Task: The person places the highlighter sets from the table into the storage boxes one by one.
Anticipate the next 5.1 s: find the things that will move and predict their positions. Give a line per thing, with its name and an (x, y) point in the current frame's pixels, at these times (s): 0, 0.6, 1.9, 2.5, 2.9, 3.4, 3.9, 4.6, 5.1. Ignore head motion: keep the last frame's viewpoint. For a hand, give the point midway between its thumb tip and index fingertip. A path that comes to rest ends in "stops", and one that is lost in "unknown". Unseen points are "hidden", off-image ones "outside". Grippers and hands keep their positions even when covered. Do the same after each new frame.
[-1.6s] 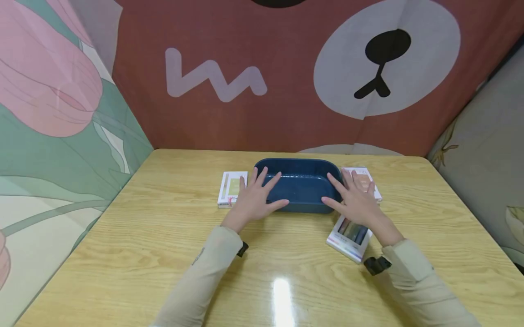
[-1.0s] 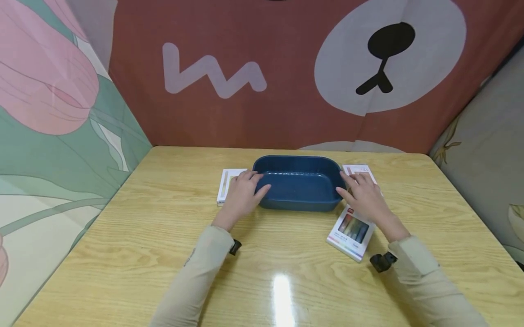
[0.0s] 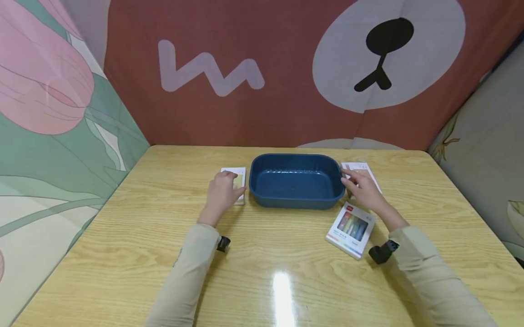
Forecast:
white highlighter box with yellow-green label: (232, 184) (232, 184) (232, 183) (232, 183) (232, 184) (230, 178) (229, 167) (259, 169) (264, 173)
left hand: (243, 183) (239, 189) (233, 183) (223, 181) (222, 183) (219, 178) (218, 167) (247, 165) (258, 170)

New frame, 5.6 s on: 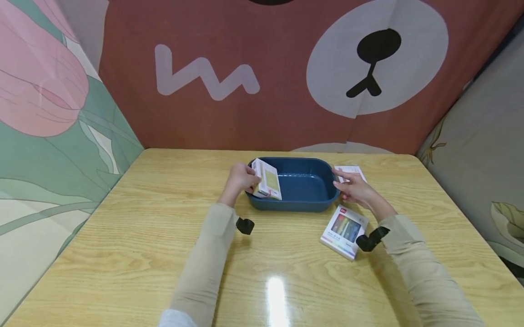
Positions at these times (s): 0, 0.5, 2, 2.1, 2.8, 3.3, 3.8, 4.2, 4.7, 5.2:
left hand: (260, 180) (257, 180) (251, 174) stops
right hand: (336, 175) (336, 175) (339, 177) (341, 178) (353, 183) (357, 186) (358, 184) (364, 182) (368, 182) (375, 178)

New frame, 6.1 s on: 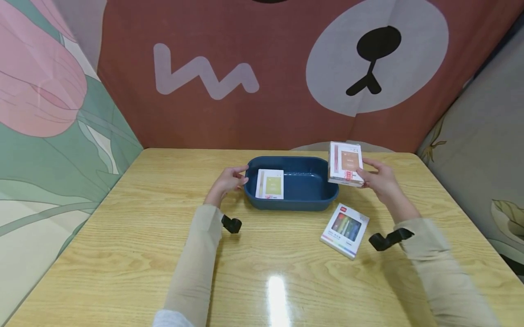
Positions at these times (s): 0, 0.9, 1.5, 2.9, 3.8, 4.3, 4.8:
white highlighter box with orange-pink label: (346, 163) (318, 176) (308, 180) (306, 185) stops
right hand: (364, 164) (334, 176) (320, 183) (332, 188) (352, 210) (352, 215) (353, 216)

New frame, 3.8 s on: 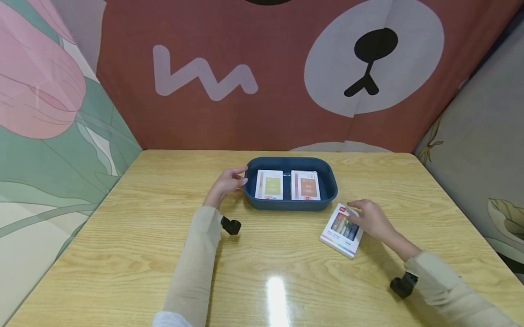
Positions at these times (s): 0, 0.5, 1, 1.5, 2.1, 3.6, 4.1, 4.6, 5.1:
white highlighter box with multicolour window: (344, 230) (344, 230) (344, 229) (344, 228) (349, 220) (361, 204) (364, 186) (349, 175) (329, 176)
right hand: (350, 210) (351, 214) (351, 216) (352, 213) (358, 203) (375, 193) (379, 175) (368, 166) (347, 166)

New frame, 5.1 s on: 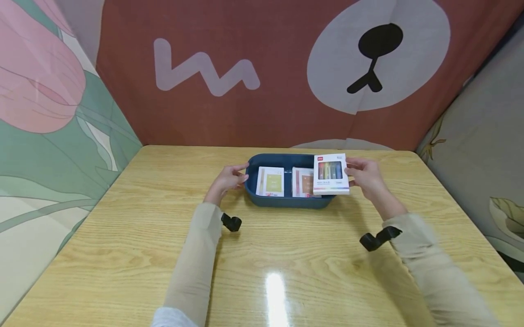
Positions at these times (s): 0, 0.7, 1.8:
white highlighter box with multicolour window: (331, 174) (314, 177) (308, 181)
right hand: (349, 163) (330, 168) (319, 177)

